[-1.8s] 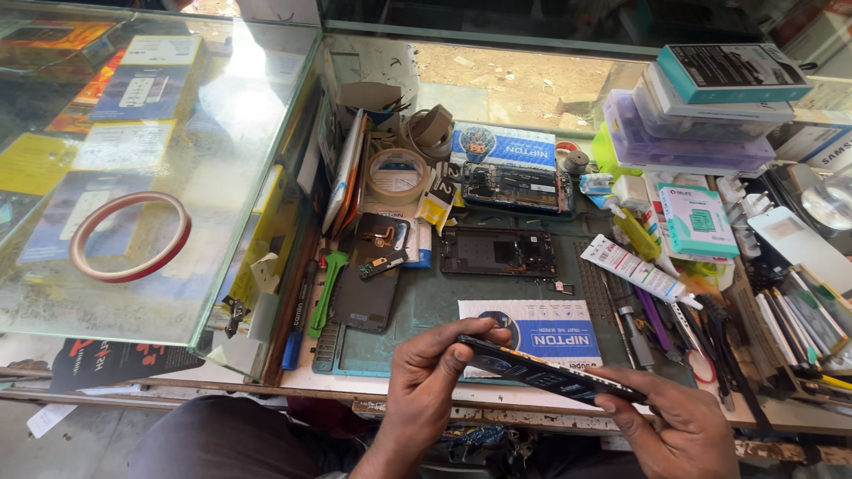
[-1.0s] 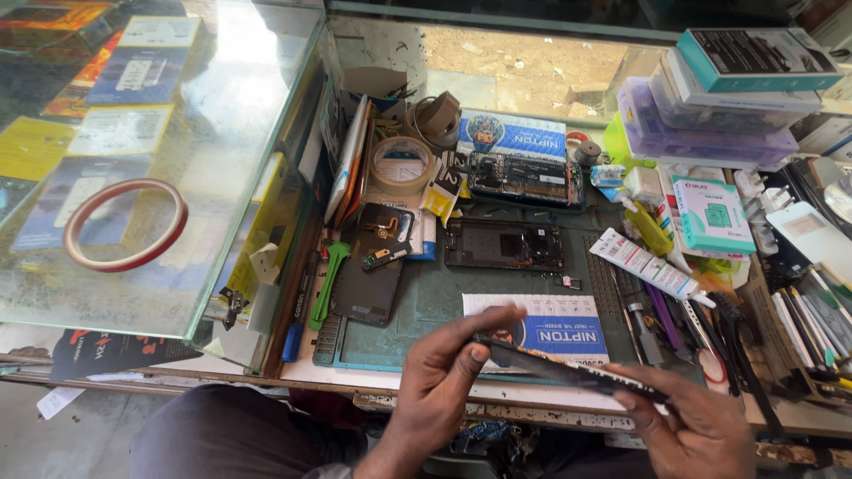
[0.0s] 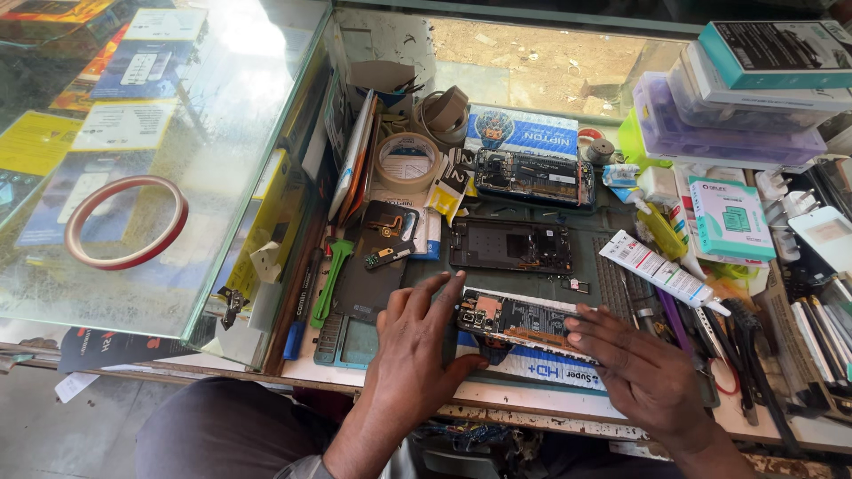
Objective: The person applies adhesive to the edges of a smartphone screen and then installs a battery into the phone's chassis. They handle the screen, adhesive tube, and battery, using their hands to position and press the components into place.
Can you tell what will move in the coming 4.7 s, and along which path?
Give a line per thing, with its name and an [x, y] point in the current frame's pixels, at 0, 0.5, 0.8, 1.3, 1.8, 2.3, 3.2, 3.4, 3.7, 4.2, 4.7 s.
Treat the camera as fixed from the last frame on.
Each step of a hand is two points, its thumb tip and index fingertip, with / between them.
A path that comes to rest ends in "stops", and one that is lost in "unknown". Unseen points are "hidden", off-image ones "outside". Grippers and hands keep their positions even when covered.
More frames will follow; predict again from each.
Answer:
opened smartphone with exposed battery and copper shield: [527, 323] [527, 325] [524, 329] [530, 332] [526, 328] [524, 327] [552, 308] [570, 312] [568, 361] [565, 397] [571, 412]
left hand: [480, 366]/[458, 271] [480, 363]/[466, 274] [480, 362]/[469, 277] [546, 387]/[539, 321] [544, 381]/[530, 318] [535, 374]/[526, 303] [541, 356]/[547, 273] [565, 367]/[538, 274] [568, 397]/[537, 308] [524, 341]/[535, 321] [529, 359]/[538, 343]
right hand: [588, 358]/[571, 336] [590, 376]/[562, 338] [603, 363]/[588, 329] [587, 313]/[587, 307] [586, 321]/[589, 315] [588, 316]/[592, 308] [592, 351]/[626, 302] [570, 344]/[571, 316] [579, 356]/[570, 324] [568, 402]/[559, 352] [572, 426]/[575, 377]

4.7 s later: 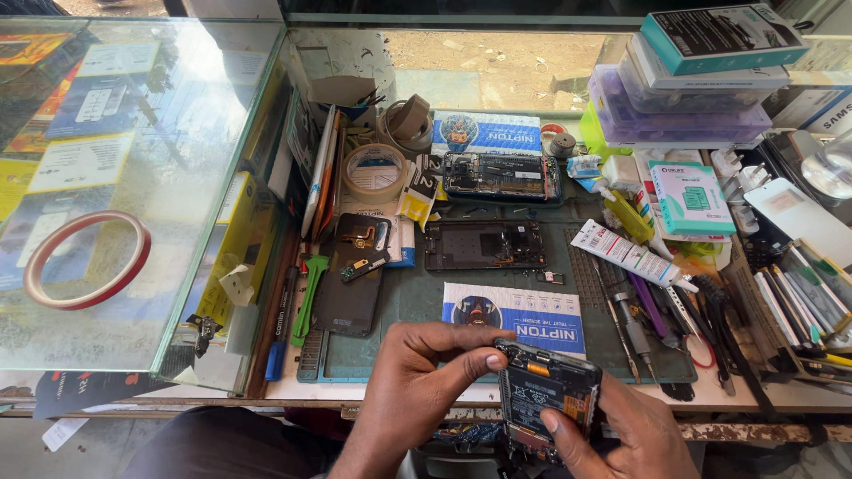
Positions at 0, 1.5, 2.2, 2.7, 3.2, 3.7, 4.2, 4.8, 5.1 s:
opened smartphone with exposed battery and copper shield: [549, 406] [552, 418] [554, 416] [556, 416] [559, 417] [562, 420] stops
left hand: [498, 358]/[508, 341] [503, 376]/[511, 363] [503, 376]/[510, 361] [508, 370]/[516, 356] [502, 367]/[514, 351] [509, 369]/[520, 355] [511, 377]/[520, 365] [516, 374]/[524, 361] [519, 370]/[528, 356]
right hand: [554, 419]/[554, 369] [561, 437]/[568, 388] [562, 434]/[569, 387] [565, 436]/[568, 383] [568, 439]/[574, 387] stops

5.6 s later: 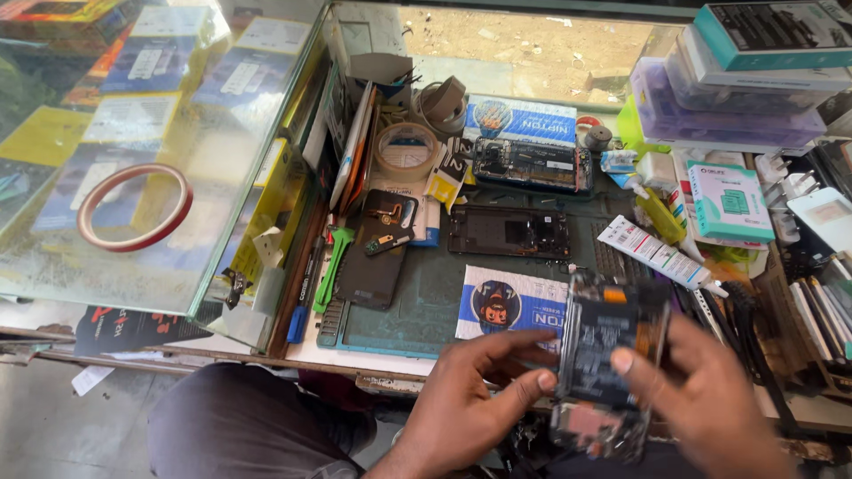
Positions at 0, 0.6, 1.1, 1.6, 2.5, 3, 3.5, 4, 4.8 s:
opened smartphone with exposed battery and copper shield: [608, 362] [554, 317] [520, 305] [527, 300] [531, 299] [530, 303] [532, 307] [538, 308] [569, 322]
left hand: [547, 377]/[553, 339] [462, 344]/[461, 315] [469, 347]/[465, 320] [471, 357]/[473, 329] [478, 363]/[479, 334] [478, 359]/[478, 332] [475, 359]/[479, 334] [477, 357]/[477, 335] [552, 324]/[551, 308]
right hand: [620, 367]/[619, 330] [539, 312]/[512, 270] [516, 332]/[518, 320] [501, 339]/[504, 327] [512, 347]/[520, 332] [503, 345]/[503, 328] [498, 350]/[499, 334] [502, 356]/[502, 339] [572, 387]/[582, 379]

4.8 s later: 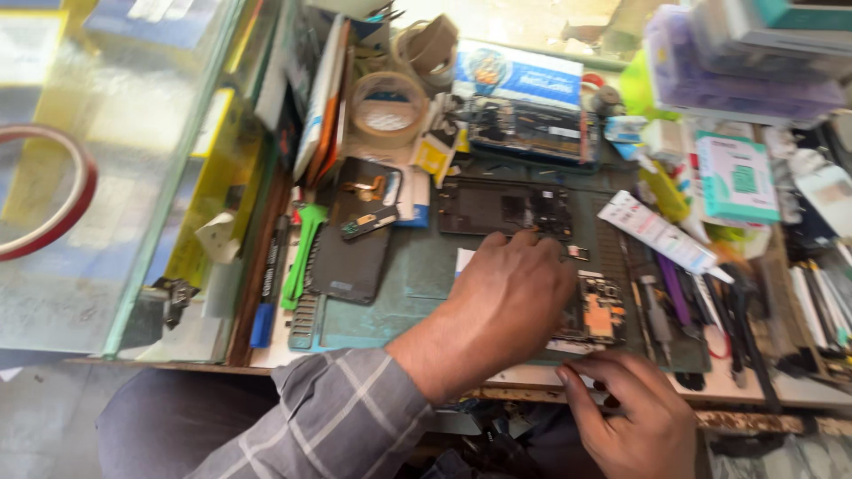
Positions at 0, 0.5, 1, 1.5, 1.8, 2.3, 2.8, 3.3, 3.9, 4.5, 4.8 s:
opened smartphone with exposed battery and copper shield: [572, 306] [580, 310] [559, 307] [502, 313] [494, 311] [493, 317] [504, 322] [501, 319] [496, 315] [495, 322] [498, 324]
left hand: [553, 308]/[551, 289] [551, 296]/[552, 272] [556, 331]/[557, 281] [522, 313]/[518, 275] [517, 317]/[508, 279] [516, 331]/[507, 284] [531, 343]/[521, 293] [532, 347]/[523, 303] [522, 335]/[516, 289] [513, 326]/[507, 280] [508, 316]/[512, 277]
right hand: [568, 373]/[579, 364] [563, 382]/[570, 353] [559, 377]/[568, 345] [571, 378]/[551, 361] [564, 378]/[551, 365] [563, 384]/[552, 364] [563, 385]/[554, 365] [562, 383]/[556, 363] [573, 381]/[560, 357] [570, 400]/[574, 379] [571, 392]/[574, 377]

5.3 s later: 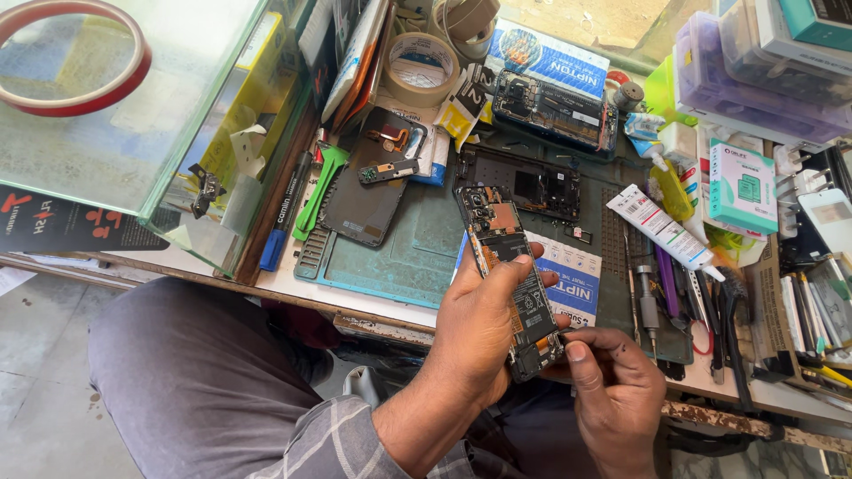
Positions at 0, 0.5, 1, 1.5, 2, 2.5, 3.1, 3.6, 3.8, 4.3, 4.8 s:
opened smartphone with exposed battery and copper shield: [509, 279] [515, 278] [516, 279] [517, 276] [520, 277] [530, 292] [505, 295] [513, 298] [504, 290] [501, 282] [491, 296]
left hand: [521, 262]/[519, 230] [535, 265]/[535, 236] [540, 270]/[527, 227] [541, 281]/[537, 233] [543, 298]/[555, 244] [562, 329]/[590, 286] [536, 320]/[554, 257] [545, 327]/[563, 267] [532, 307]/[544, 253] [516, 285]/[537, 241] [512, 300]/[522, 251]
right hand: [577, 349]/[571, 336] [569, 354]/[578, 337] [560, 355]/[573, 338] [593, 352]/[582, 335] [586, 347]/[563, 328] [588, 346]/[563, 320] [584, 348]/[560, 323] [576, 348]/[558, 327] [585, 351]/[562, 332] [596, 353]/[560, 330] [533, 366]/[533, 329]

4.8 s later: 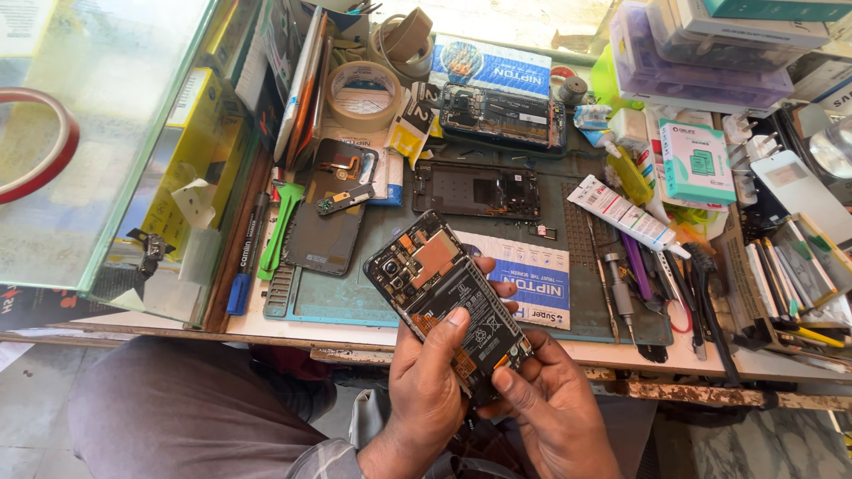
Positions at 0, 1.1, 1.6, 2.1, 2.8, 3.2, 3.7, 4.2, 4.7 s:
opened smartphone with exposed battery and copper shield: [451, 306] [451, 301] [474, 314] [497, 280] [500, 265] [498, 270] [495, 273] [475, 270] [475, 271]
left hand: [460, 310]/[469, 259] [452, 301]/[459, 254] [458, 328]/[456, 289] [433, 286]/[421, 276] [430, 263]/[428, 263] [428, 272]/[420, 260] [428, 263]/[421, 256] [442, 303]/[422, 238] [442, 306]/[419, 240]
right hand: [504, 369]/[505, 331] [485, 381]/[502, 319] [533, 373]/[529, 324] [559, 306]/[559, 257] [561, 286]/[575, 229] [549, 287]/[574, 233] [547, 290]/[566, 242] [482, 291]/[468, 271] [500, 296]/[467, 277]

